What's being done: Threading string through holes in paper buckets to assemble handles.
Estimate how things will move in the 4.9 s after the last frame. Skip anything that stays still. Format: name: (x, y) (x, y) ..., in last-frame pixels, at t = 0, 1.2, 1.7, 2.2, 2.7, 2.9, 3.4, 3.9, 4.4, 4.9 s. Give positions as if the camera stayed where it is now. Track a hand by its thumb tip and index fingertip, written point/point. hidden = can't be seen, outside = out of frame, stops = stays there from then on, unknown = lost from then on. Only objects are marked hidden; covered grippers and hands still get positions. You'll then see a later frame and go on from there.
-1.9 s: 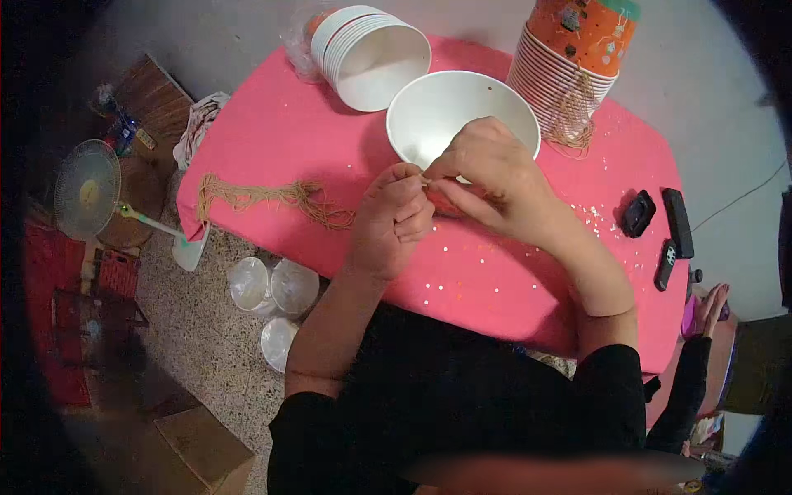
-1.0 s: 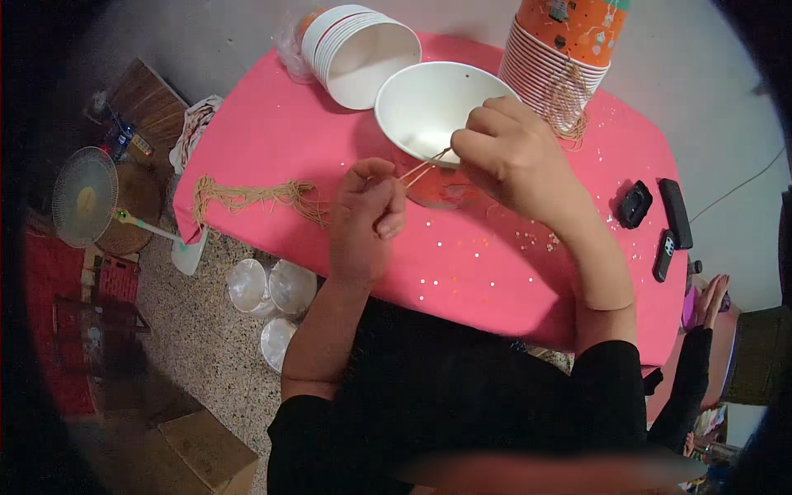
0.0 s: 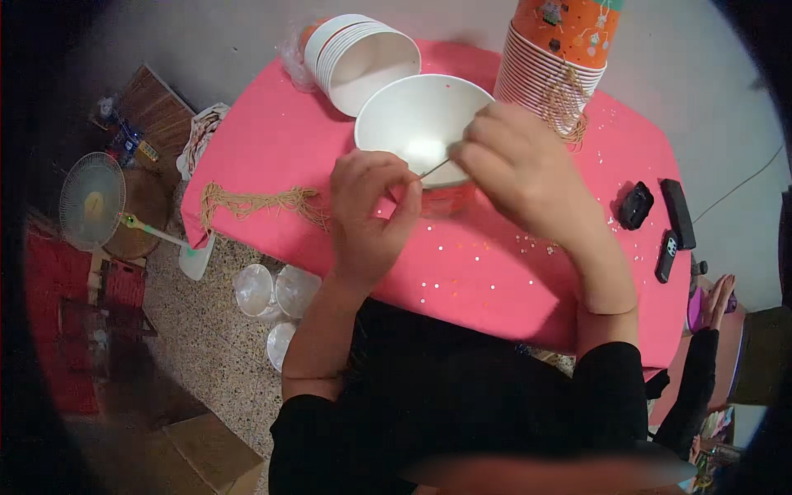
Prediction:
orange paper bucket with white inside: (431, 142) (444, 141) (454, 153) (454, 153) (454, 153) (454, 153) (454, 153) (466, 143) (460, 142) (452, 141)
piece of twine: (434, 168) (501, 106) (449, 151) (413, 131) (388, 116) (390, 127) (392, 118) (390, 116) (385, 116) (385, 112)
left hand: (415, 186)/(412, 181) (393, 169)/(382, 154) (439, 190)/(436, 135) (313, 149)/(316, 149) (293, 143)/(294, 141) (306, 134)/(306, 126) (465, 149)/(463, 145) (472, 167)/(466, 168) stops
right hand: (473, 176)/(465, 160) (550, 115)/(554, 103) (502, 182)/(490, 168) (522, 133)/(522, 129) (537, 105)/(535, 113) (513, 116)/(513, 118) (482, 146)/(489, 140) (510, 166)/(507, 153) (500, 163)/(500, 153) (498, 157)/(494, 140)

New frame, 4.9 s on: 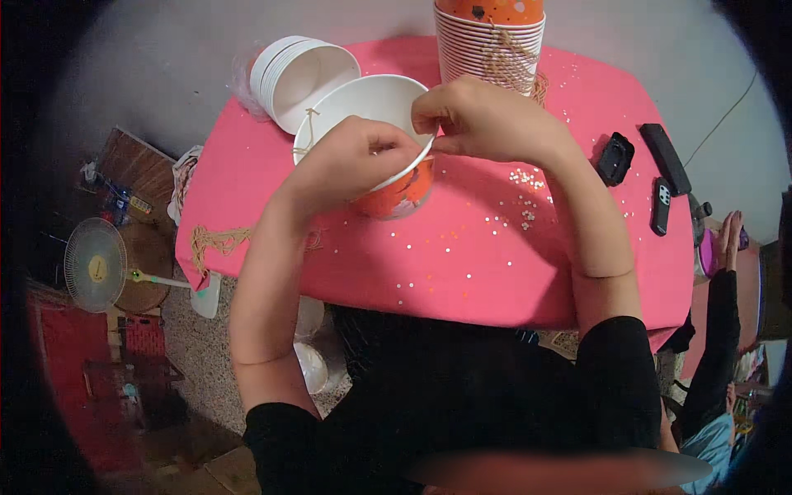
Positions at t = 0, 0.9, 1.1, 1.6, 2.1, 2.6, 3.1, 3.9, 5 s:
orange paper bucket with white inside: (377, 142) (412, 141) (422, 179) (408, 165) stops
piece of twine: (311, 131) (394, 121) (395, 183) (408, 134) (382, 207) (395, 184) (373, 193) (366, 176) (368, 198)
left hand: (413, 159)/(412, 162) (359, 198)/(372, 190) (365, 214)/(379, 208) (359, 211)/(373, 195) (377, 216)/(371, 209) (303, 187)/(305, 175) (379, 200)/(377, 187) (351, 193)/(361, 190) (371, 206)/(362, 200)
right hand: (439, 143)/(429, 127) (417, 220)/(415, 205) (399, 181)/(397, 175) (402, 199)/(398, 193) (401, 203)/(393, 197) (439, 158)/(429, 149) (387, 195)/(381, 184) (392, 174)/(380, 161) (375, 193)/(385, 186)

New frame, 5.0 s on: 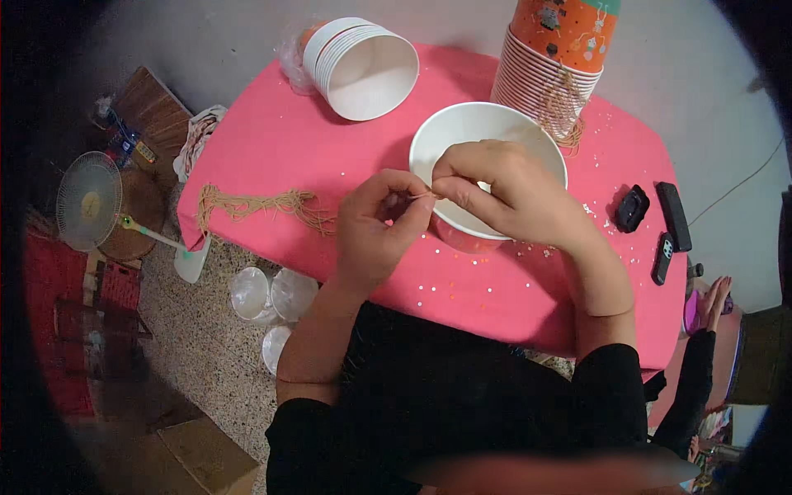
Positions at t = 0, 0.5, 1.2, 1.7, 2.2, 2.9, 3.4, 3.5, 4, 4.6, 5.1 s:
orange paper bucket with white inside: (483, 173) (483, 173) (483, 173) (483, 173) (472, 174) (467, 172) (475, 179) (476, 178) (475, 177) (444, 161) (588, 29)
piece of twine: (429, 194) (431, 199) (426, 196) (422, 191) (434, 179) (436, 174) (466, 150) (467, 150) (476, 153) (424, 117) hidden
left hand: (426, 203)/(420, 195) (428, 203)/(422, 199) (406, 191)/(413, 194) (404, 191)/(412, 191) (397, 205)/(411, 197) (420, 184)/(418, 174) (407, 188)/(403, 180) (409, 189)/(404, 179) (405, 197)/(416, 169) (358, 143)/(368, 131) (416, 175)/(414, 164)
right hand: (443, 191)/(450, 186) (438, 195)/(455, 199) (440, 197)/(441, 190) (439, 205)/(441, 188) (461, 181)/(463, 164) (461, 188)/(457, 171) (524, 128)/(526, 115) (527, 126)/(528, 116) (526, 134)/(526, 127) (526, 221)/(505, 135) unknown

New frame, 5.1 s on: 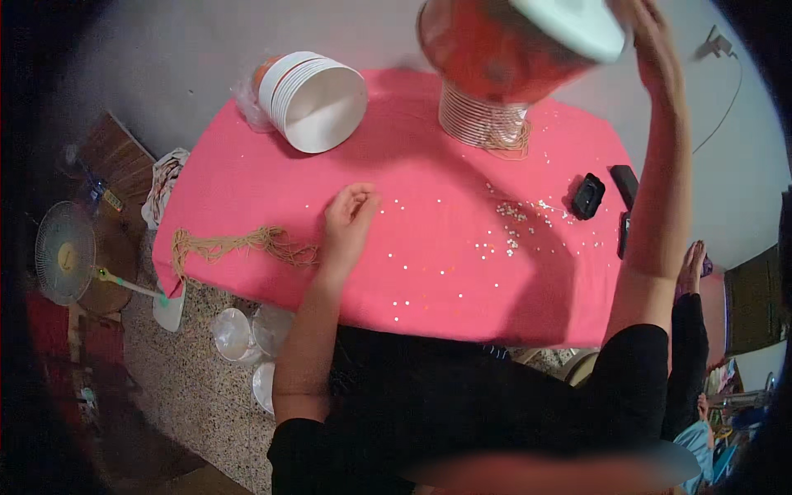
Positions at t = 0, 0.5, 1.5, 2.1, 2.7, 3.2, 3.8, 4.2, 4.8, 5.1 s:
orange paper bucket with white inside: (514, 40) (512, 12) (495, 47) stops
piece of twine: hidden hidden hidden hidden (285, 232) (312, 227) (387, 189) (395, 206) (408, 205) (412, 203)
left hand: (375, 199)/(372, 189) (386, 217)/(385, 213) (387, 223)/(386, 218) (268, 238)/(265, 229) (202, 245)/(202, 228) (206, 241)/(205, 232) (230, 197)/(228, 187) (290, 131)/(279, 131) (291, 131)/(280, 134) (290, 130)/(278, 118)
right hand: outside outside outside/(545, 2) (408, 163)/(396, 147) (302, 240)/(294, 236) (351, 220)/(338, 216) (498, 106)/(500, 97) (445, 139)/(449, 139) (428, 168)/(436, 164) (441, 167)/(445, 164)

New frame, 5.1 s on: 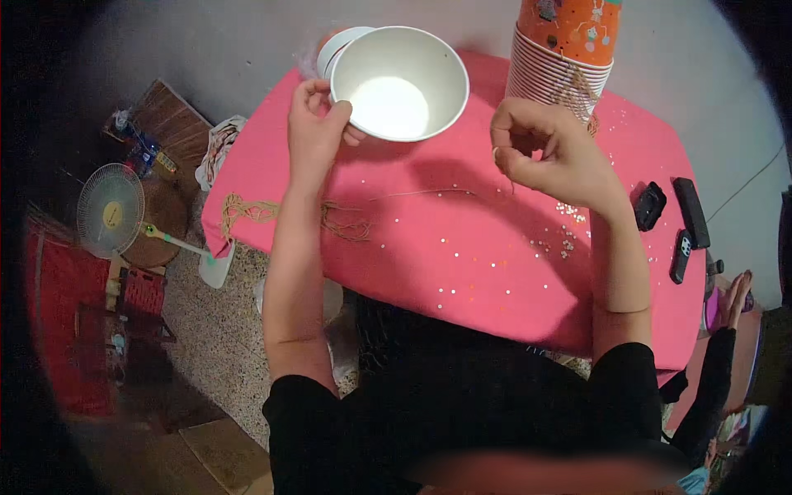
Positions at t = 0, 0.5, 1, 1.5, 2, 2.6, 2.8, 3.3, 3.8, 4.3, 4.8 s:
orange paper bucket with white inside: (398, 87) (457, 134) (462, 135) stops
piece of twine: (470, 192) (492, 202) (454, 223) (474, 239) (471, 248) (481, 238) (483, 238) (484, 238) (477, 254) (475, 247) (474, 255)
left hand: (346, 104)/(334, 91) (407, 154)/(394, 125) (449, 210)/(448, 187) (384, 193)/(391, 187) (429, 178)/(432, 170) (439, 170)/(428, 160) (448, 171)/(433, 161) (458, 175)/(440, 166) (444, 196)/(436, 175) (450, 215)/(439, 182) (440, 186)/(436, 189)
right hand: (505, 156)/(509, 154) (491, 171)/(494, 171) (455, 197)/(460, 198) (516, 151)/(504, 131) (498, 167)/(479, 156) (480, 169)/(462, 154) (482, 172)/(467, 159) (483, 178)/(472, 167) (466, 170)/(462, 151) (447, 197)/(456, 187) (488, 154)/(495, 141)

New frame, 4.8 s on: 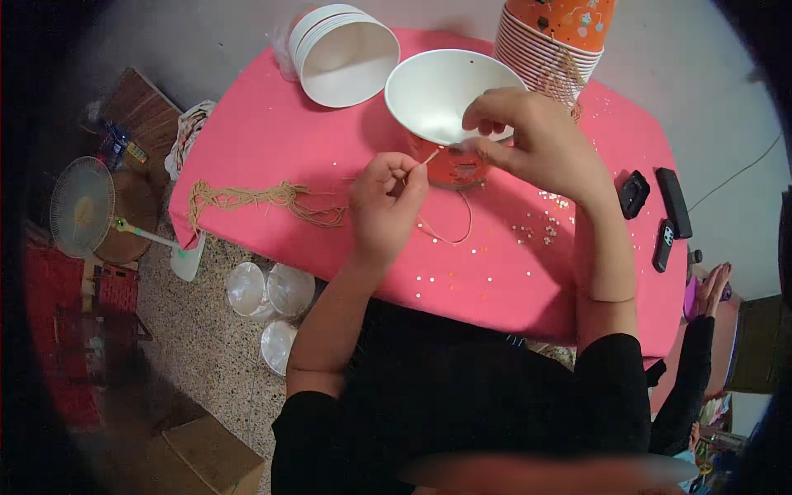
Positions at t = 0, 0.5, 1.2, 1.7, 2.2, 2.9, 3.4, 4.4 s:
piece of twine: (455, 241) (460, 240) (462, 229) (456, 227) (458, 227) (457, 228) (454, 228) (487, 152)
left hand: (420, 168)/(416, 170) (423, 165)/(416, 169) (429, 169)/(420, 171) (422, 164)/(417, 159) (429, 163)/(421, 161) (431, 156)/(423, 159) (424, 155)/(419, 147) (388, 189)/(407, 163)
right hand: (475, 134)/(482, 121) (478, 153)/(475, 133) (482, 149)/(472, 135) (478, 150)/(470, 138) (478, 150)/(470, 138) (464, 130)/(457, 123) (454, 122)/(460, 118) (664, 152)/(636, 134)

